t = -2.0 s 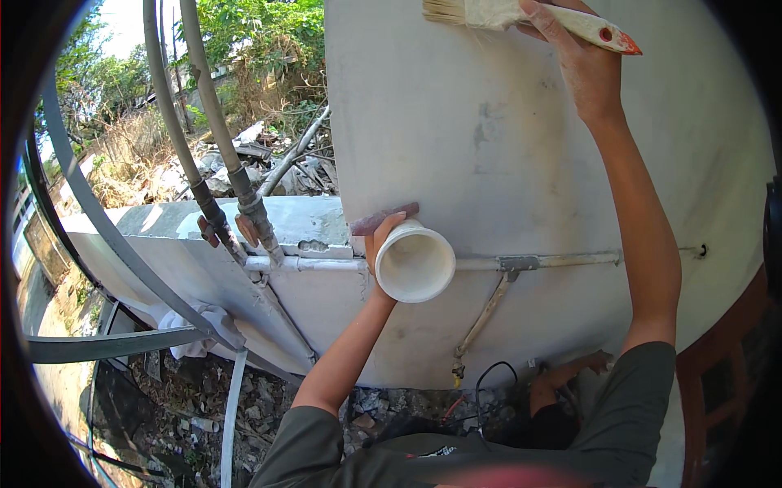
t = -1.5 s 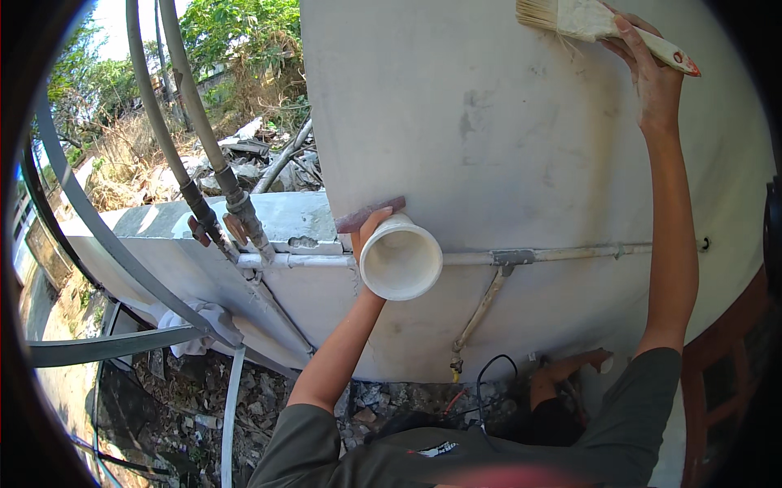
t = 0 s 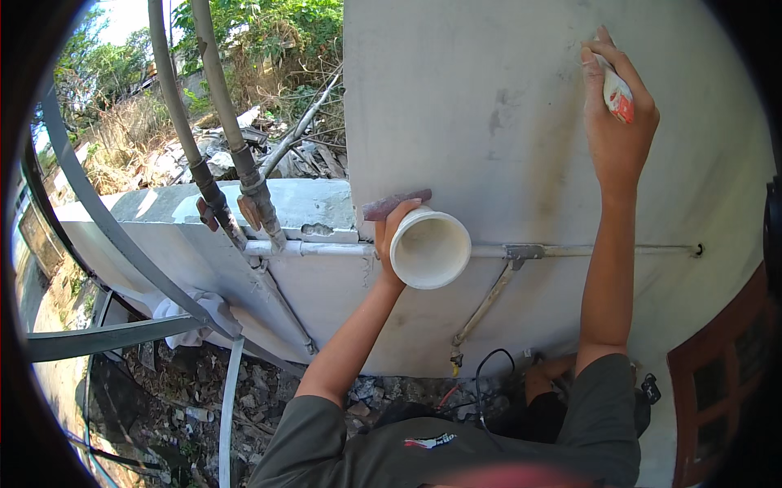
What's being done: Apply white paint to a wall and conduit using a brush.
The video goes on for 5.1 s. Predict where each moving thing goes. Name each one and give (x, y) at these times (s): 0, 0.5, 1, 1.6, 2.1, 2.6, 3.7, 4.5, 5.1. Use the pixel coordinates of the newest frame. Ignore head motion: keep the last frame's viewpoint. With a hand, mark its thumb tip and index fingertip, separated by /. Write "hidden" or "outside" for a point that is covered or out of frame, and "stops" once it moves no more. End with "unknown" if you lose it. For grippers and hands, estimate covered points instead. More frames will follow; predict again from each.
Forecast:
paintbrush with orange-tipped white handle: (613, 88) (480, 51) (525, 56) (646, 124) (605, 146) (495, 135) (466, 100) (630, 171) (584, 196)
white plastic paint cup: (429, 248) (429, 248) (423, 251) (418, 252) (423, 252) (427, 252) (433, 251) (428, 257) (388, 338)
purple sandpaper piece: (395, 203) (395, 203) (391, 204) (389, 205) (391, 204) (394, 205) (397, 205) (398, 214) (355, 320)
left hand: (435, 227)/(425, 214) (435, 228)/(423, 214) (433, 230)/(419, 211) (431, 228)/(417, 210) (432, 229)/(418, 211) (430, 229)/(420, 214) (432, 227)/(421, 210) (431, 243)/(421, 227) (408, 352)/(379, 321)
right hand: (592, 58)/(590, 48) (436, 27)/(424, 11) (530, 51)/(518, 37) (658, 125)/(651, 114) (597, 135)/(598, 124) (471, 115)/(469, 97) (464, 102)/(457, 90) (642, 175)/(637, 162) (577, 193)/(578, 178)

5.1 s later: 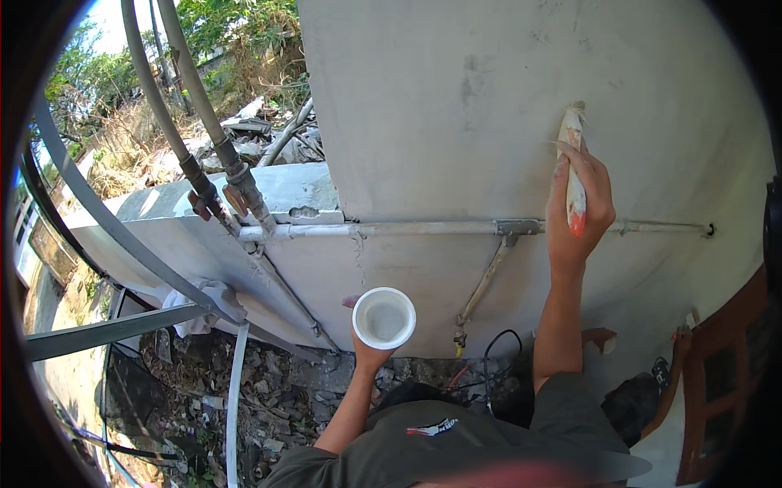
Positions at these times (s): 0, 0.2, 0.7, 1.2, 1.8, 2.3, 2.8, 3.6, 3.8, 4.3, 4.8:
paintbrush with orange-tipped white handle: (573, 165) (503, 160) (353, 153) (452, 147) (615, 182) (542, 197) (364, 212) (524, 197) (581, 205) (574, 222) (477, 225)
white plastic paint cup: (384, 318) (367, 340) (366, 349) (365, 348) (392, 344) (379, 347) (378, 351) (382, 346) (388, 347) (387, 351) (377, 354)
purple sandpaper piece: (351, 301) (335, 332) (330, 340) (329, 336) (360, 328) (348, 333) (349, 332) (353, 328) (359, 327) (358, 331) (347, 336)
left hand: (405, 332)/(375, 301) (389, 354)/(360, 328) (385, 359)/(354, 335) (386, 360)/(358, 336) (410, 358)/(381, 327) (399, 362)/(372, 333) (398, 370)/(373, 334) (405, 365)/(375, 329) (409, 366)/(382, 330) (408, 369)/(384, 334) (397, 374)/(372, 340)
right hand: (565, 162)/(565, 145) (489, 153)/(487, 134) (338, 148)/(329, 129) (459, 159)/(456, 145) (623, 190)/(622, 176) (534, 194)/(535, 179) (356, 207)/(350, 190) (528, 208)/(530, 196) (585, 214)/(586, 204) (570, 219)/(572, 205) (467, 220)/(469, 205)

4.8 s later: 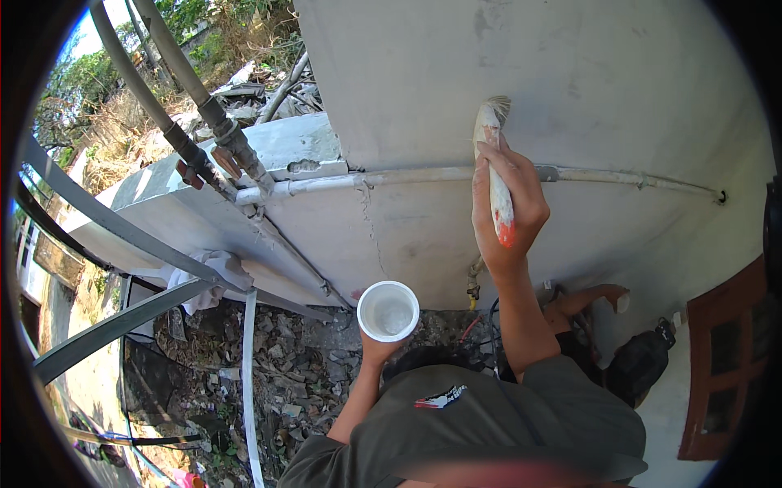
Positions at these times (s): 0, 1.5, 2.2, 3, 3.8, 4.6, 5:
paintbrush with orange-tipped white handle: (495, 168) (584, 180) (576, 181) hidden hidden hidden hidden
white plastic paint cup: (389, 311) (391, 300) (398, 299) (383, 300) (413, 148) (421, 144) (431, 145)
left hand: (411, 331)/(382, 297) (422, 314)/(393, 284) (427, 316)/(398, 284) (417, 316)/(393, 288) (438, 182)/(418, 140) (443, 181)/(431, 144) (447, 185)/(433, 141)
right hand: (483, 163)/(486, 146) (595, 188)/(594, 178) (572, 177)/(576, 165) unknown

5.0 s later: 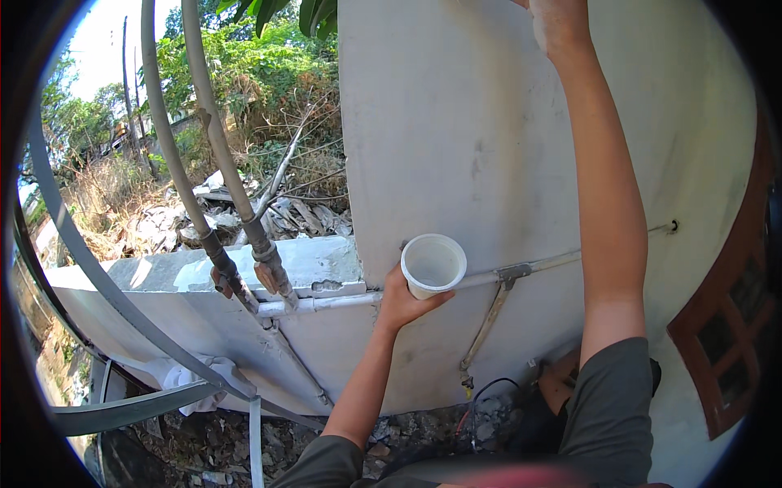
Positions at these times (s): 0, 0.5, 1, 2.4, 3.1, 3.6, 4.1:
paintbrush with orange-tipped white handle: hidden (640, 47) (540, 60) (657, 107) (620, 28) (439, 27) (525, 63)
white plastic paint cup: (433, 265) (417, 270) (401, 274) (416, 275) stops
left hand: (448, 295)/(433, 261) (439, 298)/(425, 272) (427, 300)/(409, 269) (438, 301)/(421, 271) stops
right hand: outside (638, 41)/(638, 36) (537, 68)/(542, 62) (649, 98)/(649, 99) outside outside/(414, 1) (526, 56)/(519, 48)

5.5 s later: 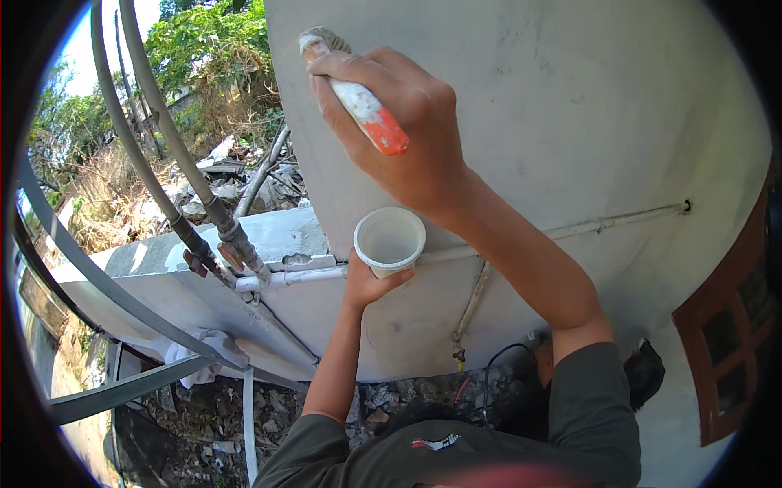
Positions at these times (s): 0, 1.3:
paintbrush with orange-tipped white handle: (351, 91) (593, 148)
right hand: (328, 87)/(327, 68) (591, 142)/(594, 133)

